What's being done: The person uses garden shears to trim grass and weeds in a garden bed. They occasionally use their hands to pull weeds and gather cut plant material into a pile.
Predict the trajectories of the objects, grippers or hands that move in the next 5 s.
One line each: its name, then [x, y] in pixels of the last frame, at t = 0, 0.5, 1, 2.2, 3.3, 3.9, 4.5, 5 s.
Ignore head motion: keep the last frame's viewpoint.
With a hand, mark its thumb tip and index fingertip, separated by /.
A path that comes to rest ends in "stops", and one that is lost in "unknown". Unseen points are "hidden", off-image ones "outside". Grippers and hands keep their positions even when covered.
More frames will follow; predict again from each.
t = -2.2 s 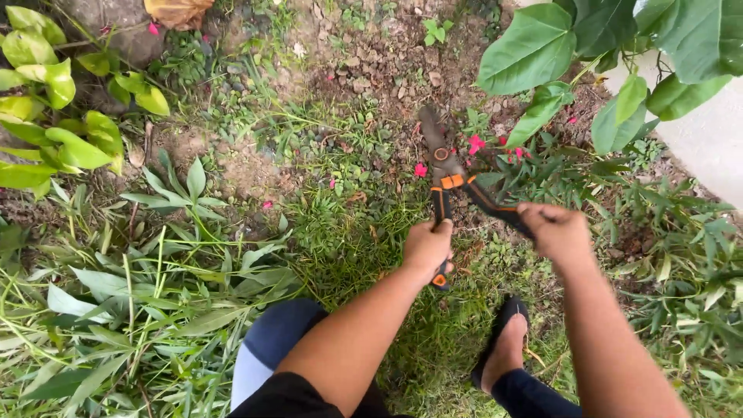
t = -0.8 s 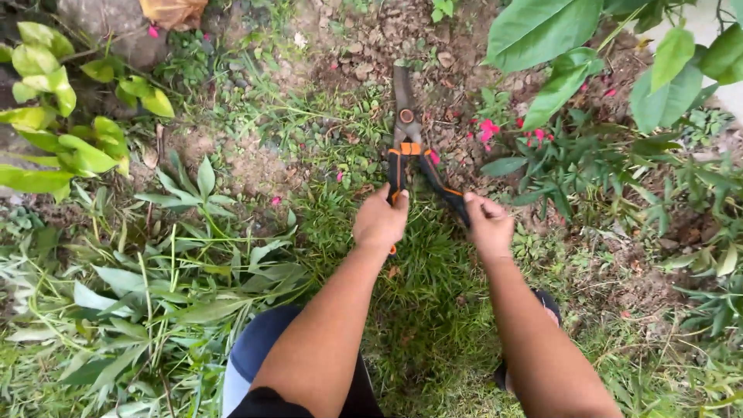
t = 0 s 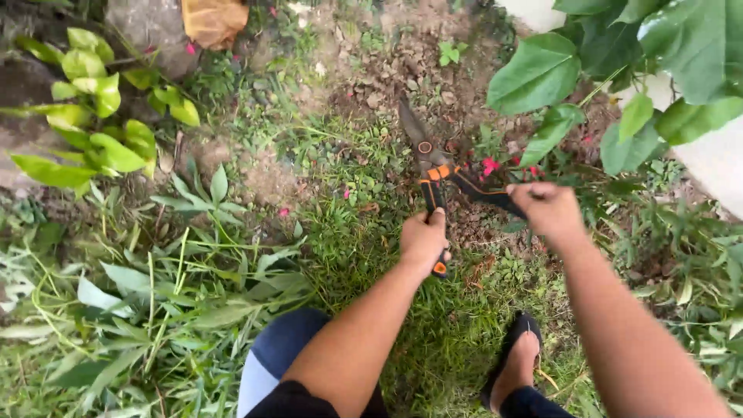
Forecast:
black and orange garden shears: [438, 172] [438, 173] [467, 180] [445, 163] [497, 172] [450, 169] [461, 153] [481, 150]
left hand: [440, 219]/[444, 230] [431, 224]/[433, 229] [461, 232]/[472, 246] [433, 202]/[438, 214] [494, 221]/[499, 228] [450, 221]/[440, 226] [452, 210]/[449, 219] [469, 203]/[474, 216]
right hand: [515, 202]/[509, 204] [508, 190]/[501, 186] [532, 181]/[529, 188] [512, 166]/[503, 169] [628, 171]/[624, 153] [562, 186]/[537, 213] [610, 196]/[564, 203] [625, 122]/[587, 155]

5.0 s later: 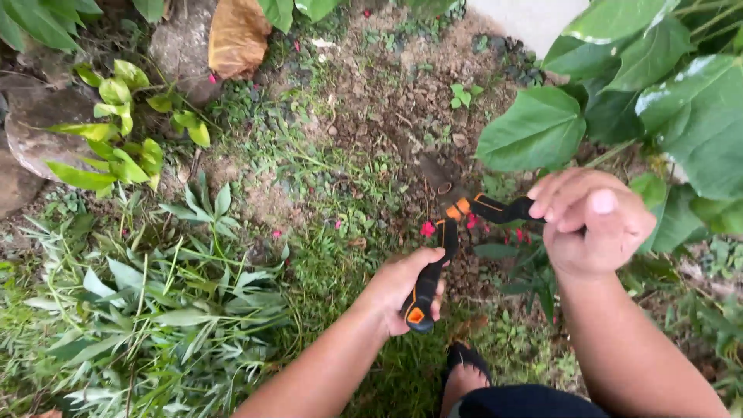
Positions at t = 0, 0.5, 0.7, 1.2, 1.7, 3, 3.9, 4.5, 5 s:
black and orange garden shears: [457, 208] [436, 220] [477, 206] [444, 213] [423, 223] [411, 226] stops
left hand: [440, 261]/[446, 276] [425, 267]/[423, 272] [460, 271]/[464, 282] [433, 270]/[434, 281] [413, 270]/[413, 275] [386, 281]/[347, 220] [385, 282]/[345, 221] [384, 280]/[345, 219] [381, 276]/[346, 213]
right hand: [597, 211]/[559, 238] [521, 282]/[507, 290] [663, 276]/[618, 277] [543, 255]/[521, 278] [468, 280]/[469, 271] [384, 135]/[403, 122] [403, 147]/[400, 131] [397, 159]/[398, 146] [428, 192]/[418, 187]

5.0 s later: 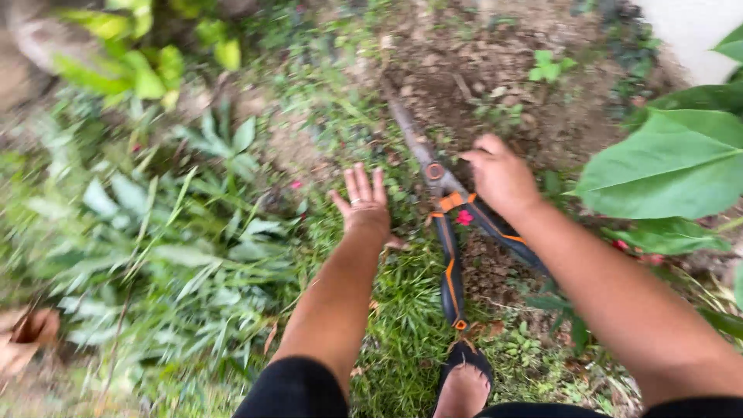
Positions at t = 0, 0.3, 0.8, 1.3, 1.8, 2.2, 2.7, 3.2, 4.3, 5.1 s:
leafy cutting with thick green stem: hidden hidden hidden hidden [381, 219] [379, 186] [529, 112] [613, 124] [533, 118] [508, 111]
thin leafy sprig: hidden hidden hidden hidden [330, 204] [344, 225] [341, 186] [336, 185] [318, 214] [249, 184]
left hand: [402, 248]/[378, 172] [411, 237]/[386, 195] [197, 192]/[194, 180] [228, 195]/[229, 195] [464, 281]/[462, 293] [466, 295]/[492, 292] [363, 237]/[363, 229] [355, 249]/[360, 243] [342, 241]/[340, 237] [320, 206]/[325, 202]
right hand: [476, 167]/[465, 159] [443, 201]/[436, 195] [433, 209]/[425, 198] [443, 214]/[439, 205] [419, 209]/[419, 222] [433, 227]/[428, 228] [522, 140]/[510, 134] [620, 96]/[616, 102] [545, 137]/[524, 134] [526, 142]/[510, 140]

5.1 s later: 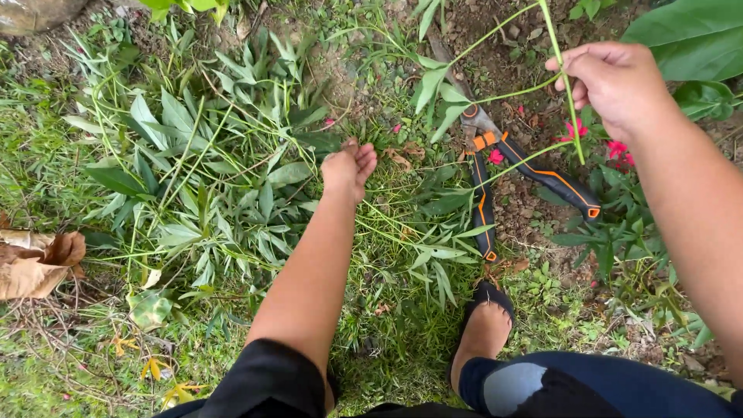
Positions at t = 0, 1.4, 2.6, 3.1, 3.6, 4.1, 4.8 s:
leafy cutting with thick green stem: [553, 35] [638, 33] [505, 32] [505, 61] [547, 63] [551, 47] [505, 41]
thin bare brown vine: hidden [399, 124] [286, 76] hidden hidden hidden hidden
branching leafy sprig: [412, 238] [412, 238] [412, 238] [412, 238] [398, 197] [360, 86] [322, 64]
left hand: [352, 143]/[356, 141] [396, 115]/[404, 108] [295, 106]/[307, 98] [344, 190]/[366, 178] [343, 168]/[349, 178] [307, 121]/[304, 113] [282, 111]/[275, 100]
right hand: [568, 66]/[551, 66] [645, 34]/[626, 29] [516, 85]/[512, 74] [504, 73]/[503, 68] [546, 75]/[544, 70] [550, 73]/[547, 65] [513, 76]/[514, 69]

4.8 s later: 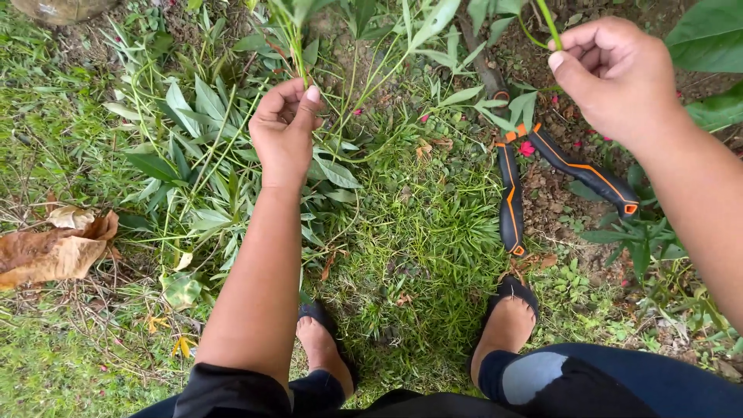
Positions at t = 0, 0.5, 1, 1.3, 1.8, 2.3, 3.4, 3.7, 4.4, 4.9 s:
leafy cutting with thick green stem: [548, 21] [556, 23] [545, 19] [511, 16] [404, 40] [281, 33] [249, 68] [264, 37] [276, 22] [240, 41]
leafy cutting with brownish stem: hidden hidden hidden hidden hidden hidden [217, 131] [159, 109] outside [2, 117]
branching leafy sprig: [354, 46] [309, 48] [155, 76] [251, 55] [366, 95] [316, 118] [316, 118] hidden hidden hidden
left hand: [316, 94]/[309, 83] [258, 79]/[248, 71] [155, 116]/[150, 110] [258, 120]/[261, 116] [326, 188]/[349, 161] [273, 192]/[288, 142] [244, 157]/[239, 157] [150, 140]/[161, 147] outside outside/[6, 155]
right hand: [554, 58]/[556, 51] [557, 58]/[560, 49] [549, 63]/[551, 52] [524, 84]/[524, 73] [460, 122]/[456, 107] [341, 134]/[338, 115] [322, 151]/[317, 143] [320, 144]/[320, 129] [317, 135]/[318, 118] [293, 145]/[287, 129]

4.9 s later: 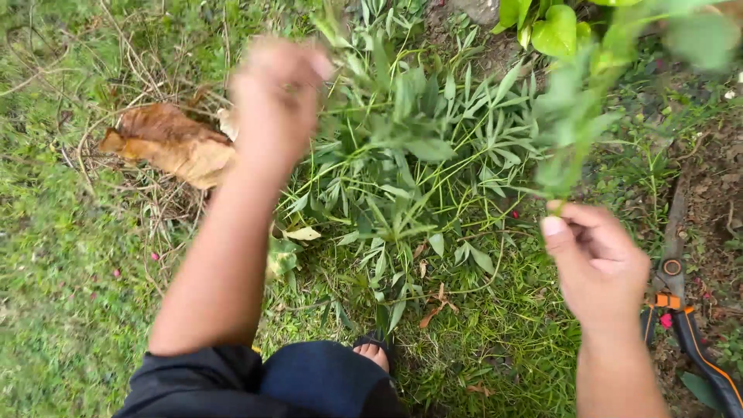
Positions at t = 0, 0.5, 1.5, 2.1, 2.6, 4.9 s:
leafy cutting with thick green stem: [586, 116] [602, 112] [538, 31] [498, 38] [591, 79] [702, 70]
leafy cutting with brownish stem: [342, 41] [412, 24] outside [470, 10] [510, 55] [684, 56]
left hand: [290, 74]/[316, 75] [411, 75]/[420, 71] [357, 42]/[365, 32] [483, 131]/[486, 121] [504, 129]/[509, 125] [230, 80]/[184, 49]
right hand: [551, 225]/[559, 209] [542, 213]/[546, 191] [535, 170]/[535, 138] [496, 165]/[497, 133] [559, 162]/[560, 131] [673, 176]/[695, 130]

